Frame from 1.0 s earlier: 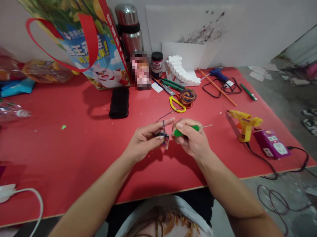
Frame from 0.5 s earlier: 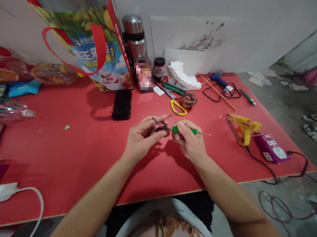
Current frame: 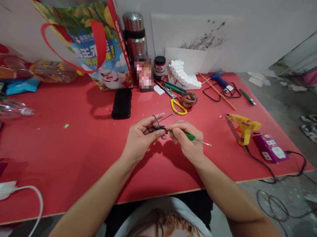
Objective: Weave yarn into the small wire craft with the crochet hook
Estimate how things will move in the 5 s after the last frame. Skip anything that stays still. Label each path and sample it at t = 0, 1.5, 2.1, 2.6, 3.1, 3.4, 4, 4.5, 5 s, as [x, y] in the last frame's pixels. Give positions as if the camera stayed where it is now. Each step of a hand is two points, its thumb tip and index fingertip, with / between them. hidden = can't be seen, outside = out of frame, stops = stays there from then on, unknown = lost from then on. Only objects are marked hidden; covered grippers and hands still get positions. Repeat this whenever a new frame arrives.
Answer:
green-handled crochet hook: [183, 134] [182, 136] [182, 137] [185, 137] [190, 137] [194, 138] [185, 132] [181, 131] [184, 129]
small yarn-woven wire craft: [158, 130] [159, 131] [159, 131] [155, 131] [154, 134] [156, 142] [164, 134] [159, 128] [161, 127]
left hand: [168, 131]/[163, 113] [166, 129]/[161, 108] [168, 132]/[167, 113] [164, 132]/[164, 112] [161, 138]/[166, 119] [159, 150]/[173, 135] [173, 136]/[172, 122] [168, 131]/[165, 119] [169, 129]/[166, 118]
right hand: [173, 129]/[168, 126] [171, 132]/[167, 126] [173, 131]/[168, 128] [175, 132]/[168, 130] [177, 133]/[172, 133] [180, 139]/[175, 139] [179, 126]/[173, 128] [174, 126]/[169, 126] [179, 124]/[174, 121]

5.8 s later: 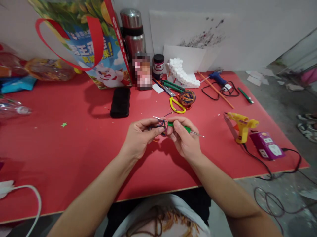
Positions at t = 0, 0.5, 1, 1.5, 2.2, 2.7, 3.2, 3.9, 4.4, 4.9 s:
green-handled crochet hook: [179, 127] [178, 128] [178, 130] [177, 133] [174, 126] [174, 125] [182, 129] [190, 127] stops
small yarn-woven wire craft: [159, 129] [157, 129] [158, 128] [160, 129] [160, 131] [159, 130] [164, 137] [163, 137] [162, 137] [161, 134]
left hand: [167, 129]/[162, 121] [166, 128]/[163, 117] [168, 128]/[159, 108] [170, 131]/[161, 106] [168, 137]/[165, 111] [167, 135]/[163, 108] [170, 142]/[172, 116] [169, 142]/[173, 115] [168, 141]/[172, 115] [167, 138]/[169, 114]
right hand: [175, 122]/[170, 121] [173, 123]/[168, 122] [172, 125]/[167, 124] [170, 126]/[166, 123] [176, 119]/[170, 121] [175, 119]/[169, 120] [181, 122]/[177, 126] [184, 122]/[179, 126] stops

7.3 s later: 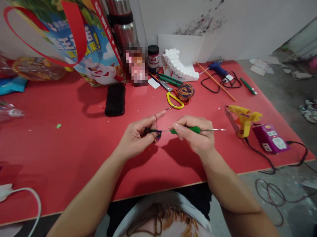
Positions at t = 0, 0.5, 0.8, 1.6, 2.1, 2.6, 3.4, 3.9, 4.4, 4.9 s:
green-handled crochet hook: [187, 130] [189, 128] [178, 123] [171, 120] [172, 122] [176, 120] [175, 120] stops
small yarn-woven wire craft: [155, 134] [158, 143] [160, 128] [156, 121] [155, 124] [157, 124] [158, 125] [159, 127] [156, 128] [156, 126]
left hand: [158, 133]/[166, 112] [162, 143]/[174, 122] [161, 129]/[158, 105] [164, 125]/[154, 105] [160, 126]/[154, 107] [164, 131]/[156, 108] [164, 129]/[161, 109] [167, 129]/[160, 107] [161, 129]/[155, 110] [160, 127]/[152, 108]
right hand: [174, 125]/[171, 131] [179, 125]/[177, 130] [177, 115]/[172, 118] [170, 113]/[168, 116] [170, 115]/[167, 118] [173, 113]/[171, 117] [173, 113]/[170, 117] [169, 114]/[167, 118] [168, 116]/[166, 119] [173, 113]/[168, 116]

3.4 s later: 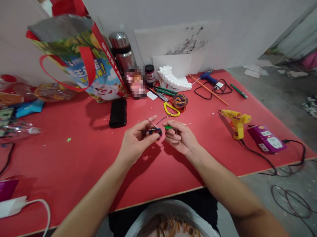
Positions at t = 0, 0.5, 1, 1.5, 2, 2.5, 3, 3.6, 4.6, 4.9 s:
left hand: [160, 135]/[157, 118] [164, 136]/[157, 117] [158, 135]/[153, 120] stops

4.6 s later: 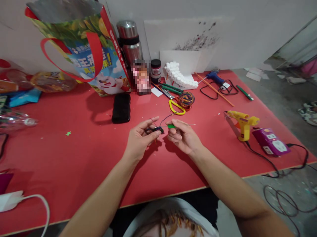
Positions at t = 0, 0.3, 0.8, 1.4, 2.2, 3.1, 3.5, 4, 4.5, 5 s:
small yarn-woven wire craft: [158, 130] [158, 130] [157, 129] [157, 129] [158, 131] [157, 132] [164, 128] [163, 129] [163, 130] [163, 133]
left hand: [163, 132]/[158, 117] [163, 133]/[158, 117] [163, 132]/[157, 117] [164, 132]/[157, 117] [163, 133]/[159, 117] [165, 134]/[160, 118] [165, 134]/[161, 120] [168, 137]/[162, 118] [167, 137]/[162, 119] [163, 134]/[160, 118]
right hand: [172, 121]/[168, 123] [173, 120]/[169, 123] [173, 120]/[169, 122] [172, 119]/[168, 122] [174, 125]/[169, 123] [171, 127]/[167, 126] [176, 122]/[173, 121] [168, 130]/[171, 123] stops

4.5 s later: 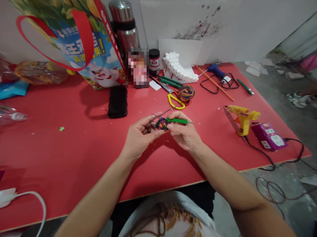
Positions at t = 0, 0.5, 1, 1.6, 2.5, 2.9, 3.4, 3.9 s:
green-handled crochet hook: [177, 121] [177, 122] [175, 124] [175, 123] [172, 128] [172, 127] [176, 126] [173, 129]
small yarn-woven wire craft: [161, 124] [162, 128] [161, 130] [160, 128] [155, 125] [155, 126] [152, 124] [154, 124]
left hand: [167, 132]/[161, 113] [162, 129]/[158, 112] [164, 131]/[159, 113] [163, 129]/[158, 112] [162, 124]/[151, 107] [161, 125]/[154, 108] [156, 124]/[148, 104] [162, 125]/[151, 105]
right hand: [167, 126]/[171, 119] [168, 127]/[170, 121] [165, 131]/[168, 124] [172, 117]/[167, 119] [169, 122]/[163, 121] [171, 120]/[163, 120] [173, 120]/[166, 120] [169, 124]/[161, 122]

